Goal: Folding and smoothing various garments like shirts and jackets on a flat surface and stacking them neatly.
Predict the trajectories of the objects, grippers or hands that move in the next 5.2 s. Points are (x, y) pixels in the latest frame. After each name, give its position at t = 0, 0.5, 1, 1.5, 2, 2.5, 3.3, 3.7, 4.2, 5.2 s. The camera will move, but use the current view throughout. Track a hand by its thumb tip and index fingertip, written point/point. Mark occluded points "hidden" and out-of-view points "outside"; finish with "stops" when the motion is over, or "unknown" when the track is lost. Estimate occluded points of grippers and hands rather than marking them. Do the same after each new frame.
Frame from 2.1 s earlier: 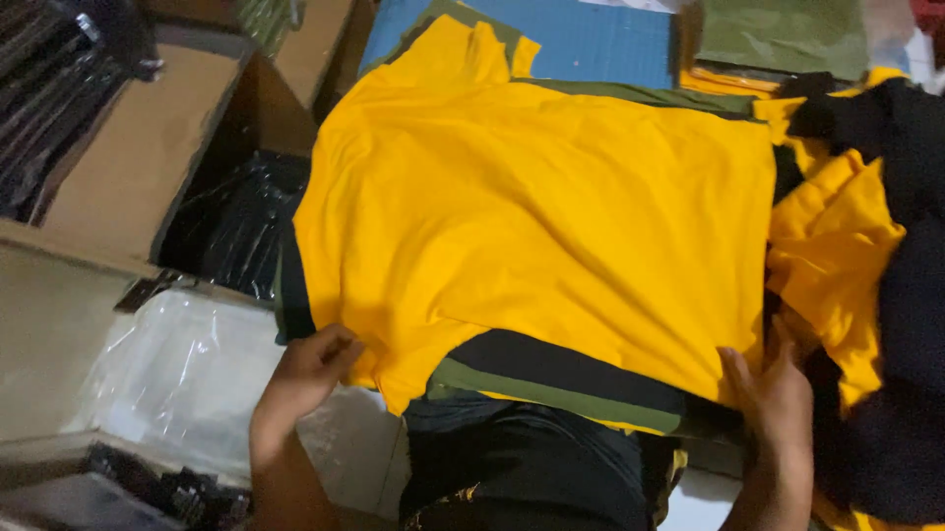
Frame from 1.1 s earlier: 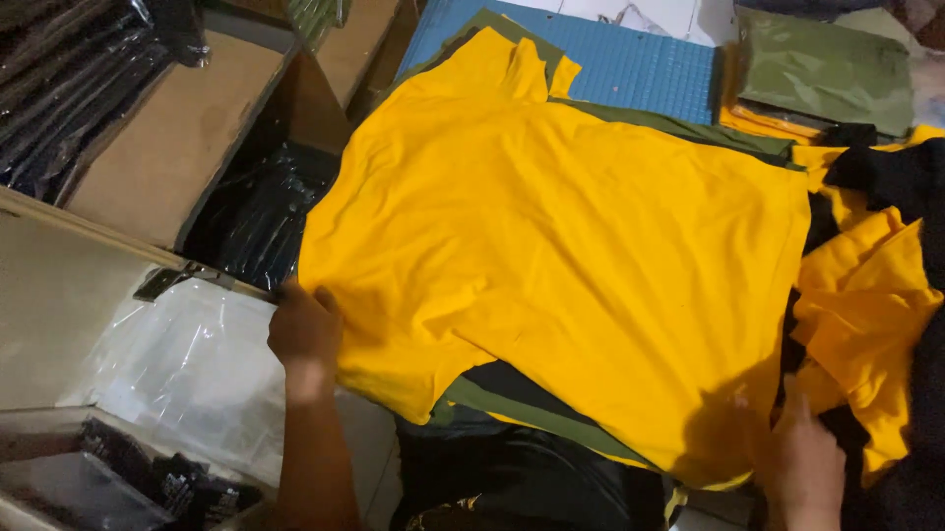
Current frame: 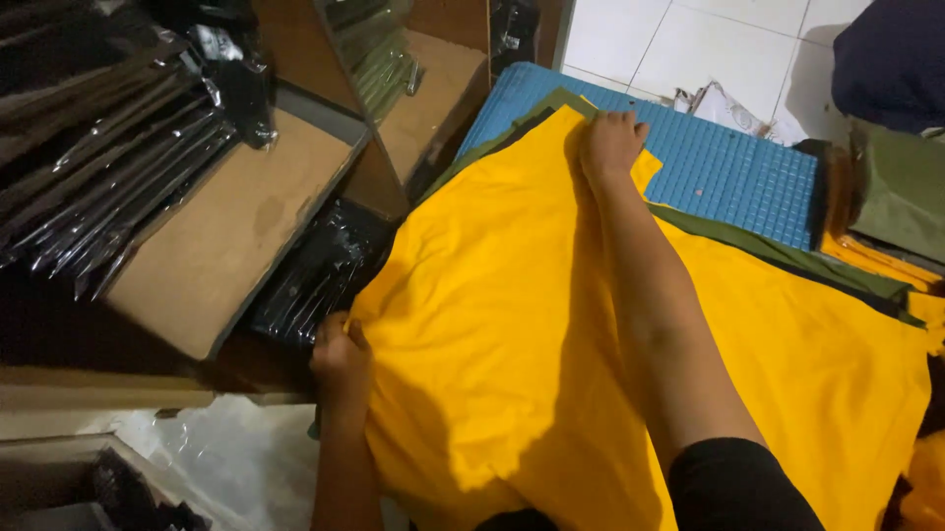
yellow T-shirt: (569, 347) (588, 347) (612, 369) (618, 380) (612, 371) (628, 402) (632, 433) (626, 459) (602, 481) (597, 505)
left hand: (356, 316)/(347, 317) (348, 315)/(340, 301) (507, 223)/(494, 194) (500, 215)/(483, 187) (498, 212)/(478, 185) (506, 266)/(510, 253) outside/(475, 517) outside/(429, 517) (352, 449)/(317, 442) (343, 448)/(310, 445)
right hand: (591, 124)/(602, 126) (590, 130)/(598, 122) (724, 270)/(759, 268) (881, 285)/(900, 309) (867, 271)/(897, 288) (742, 410)/(781, 376) outside outside outside outside

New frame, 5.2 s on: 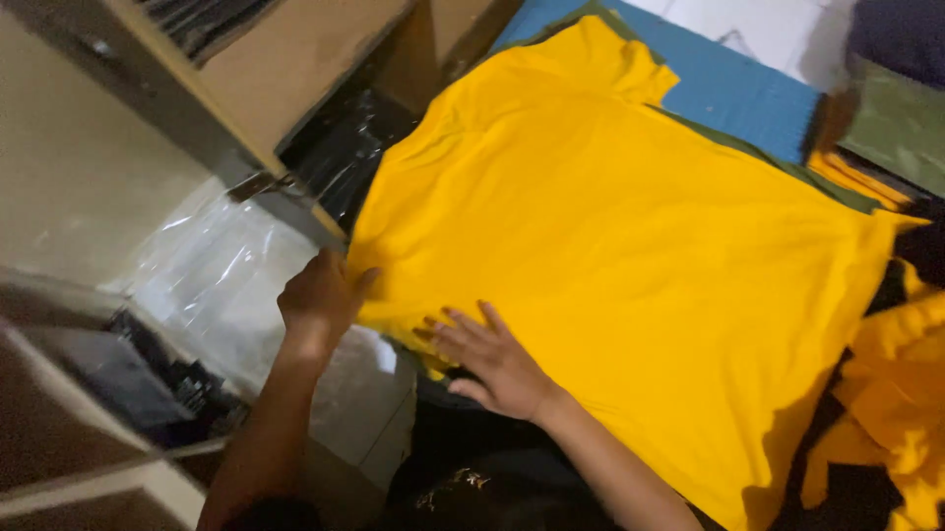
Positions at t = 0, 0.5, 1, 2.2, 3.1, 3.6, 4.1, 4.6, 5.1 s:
yellow T-shirt: (613, 258) (755, 154) stops
black T-shirt: outside outside outside (923, 368) (687, 239) (640, 289) (606, 285) (596, 279) (570, 240)
left hand: (379, 269)/(347, 268) (502, 175)/(475, 137) (686, 336)/(708, 291) (686, 311)/(721, 271) (556, 278)/(547, 263) (450, 280)/(437, 285) (448, 197)/(449, 196) (469, 210)/(450, 188) (385, 173)/(376, 169)
right hand: (445, 385)/(432, 337) (697, 347)/(731, 318) outside (850, 415)/(872, 394) (772, 332)/(776, 310) (680, 382)/(706, 385) (563, 175)/(568, 161) (556, 155)/(555, 134) (476, 54)/(499, 58)

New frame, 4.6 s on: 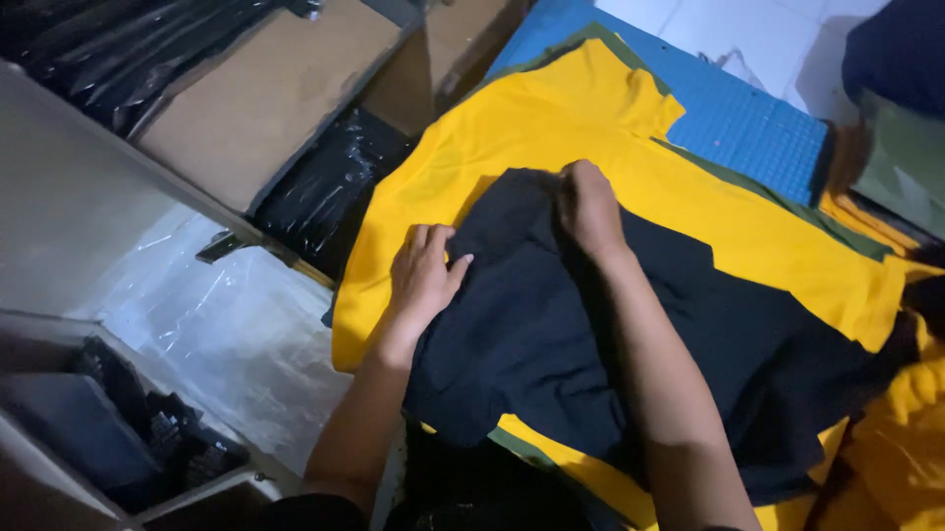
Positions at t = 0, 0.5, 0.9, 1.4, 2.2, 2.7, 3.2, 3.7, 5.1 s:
black T-shirt: (605, 339) (579, 297) (576, 281) (573, 275) (571, 250) (565, 250) (579, 248) (591, 270) (588, 278)
left hand: (470, 258)/(450, 234) (381, 218)/(370, 212) (372, 201)/(363, 201) (451, 144)/(439, 127) (458, 103)/(453, 103) stops
right hand: (563, 195)/(563, 175) (479, 89)/(504, 92) (466, 106)/(492, 104) (472, 106)/(500, 98) (635, 73)/(646, 59) (607, 56)/(625, 65) (623, 53)/(641, 46) (739, 252)/(768, 258) (805, 249)/(827, 259)

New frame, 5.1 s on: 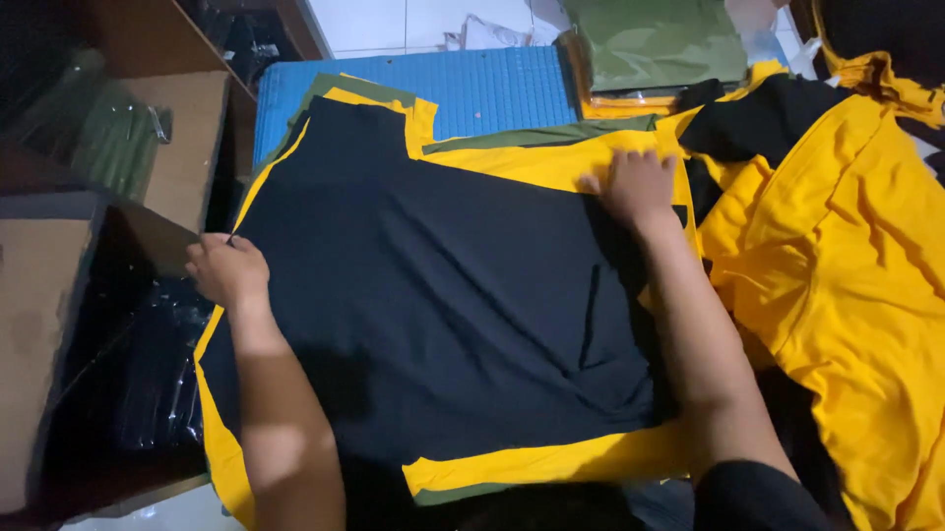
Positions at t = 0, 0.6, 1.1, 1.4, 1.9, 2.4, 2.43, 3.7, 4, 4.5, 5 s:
black T-shirt: (450, 302) (466, 292) (466, 290) (468, 292) (470, 307) (486, 315) (486, 312) (475, 303) (475, 309) (477, 320) (469, 325)
left hand: (236, 239)/(228, 241) (344, 216)/(320, 196) (342, 214)/(309, 194) (385, 258)/(366, 228) (537, 460)/(521, 389) (488, 466)/(470, 414) (475, 468)/(456, 414) (286, 485)/(263, 480) (284, 484)/(254, 486) (271, 490)/(252, 507) (269, 454)/(253, 478)
right hand: (594, 167)/(617, 162) (656, 127)/(675, 122) (618, 175)/(644, 137) (632, 325)/(655, 287) (695, 384)/(705, 382) (732, 438)/(740, 439) (730, 438)/(738, 439) (374, 502)/(339, 496) (383, 507)/(342, 506) (380, 523)/(328, 521) outside

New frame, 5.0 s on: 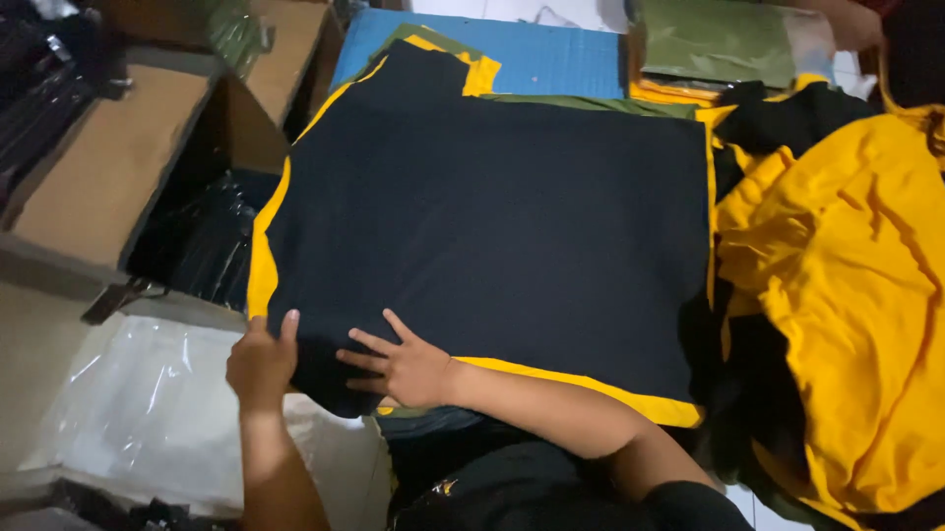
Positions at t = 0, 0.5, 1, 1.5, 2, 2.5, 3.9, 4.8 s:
black T-shirt: (487, 236) (486, 232) (521, 252) stops
yellow T-shirt: (849, 295) (849, 295) (849, 295) (849, 295) (878, 292) (816, 281) (541, 207) (516, 209)
left hand: (294, 311)/(275, 333) (265, 305)/(248, 317) (518, 286)/(506, 235) (711, 234)/(697, 186) (733, 264)/(740, 226) (695, 297)/(709, 272) (440, 225)/(420, 192) (339, 184)/(341, 178)
right hand: (369, 403)/(345, 382) (513, 316)/(518, 272) (648, 364)/(670, 321) (896, 396)/outside outside (832, 293)/(901, 245) (603, 245)/(622, 215) (668, 228)/(680, 210)

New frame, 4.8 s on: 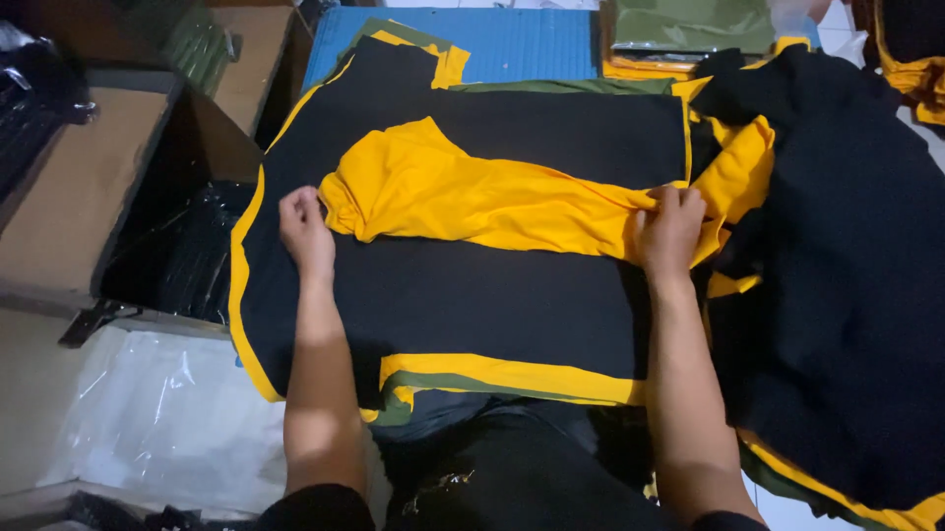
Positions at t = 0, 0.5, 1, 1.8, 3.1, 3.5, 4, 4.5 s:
yellow T-shirt: (495, 204) (493, 204) (485, 269) (486, 287) (469, 276) (480, 273) (484, 204) (476, 158)
left hand: (307, 195)/(310, 188) (351, 188)/(334, 182) (344, 307)/(322, 280) (319, 305)/(329, 338) (293, 292)/(277, 273) (375, 226)/(356, 205) (339, 110)/(336, 88) (313, 187)/(319, 163)
right hand: (645, 213)/(654, 194) (644, 211)/(665, 179) (617, 294)/(646, 289) (641, 293)/(660, 300) (519, 221)/(532, 198) (557, 256)/(580, 224) (638, 138)/(635, 127) (630, 231)/(624, 196)

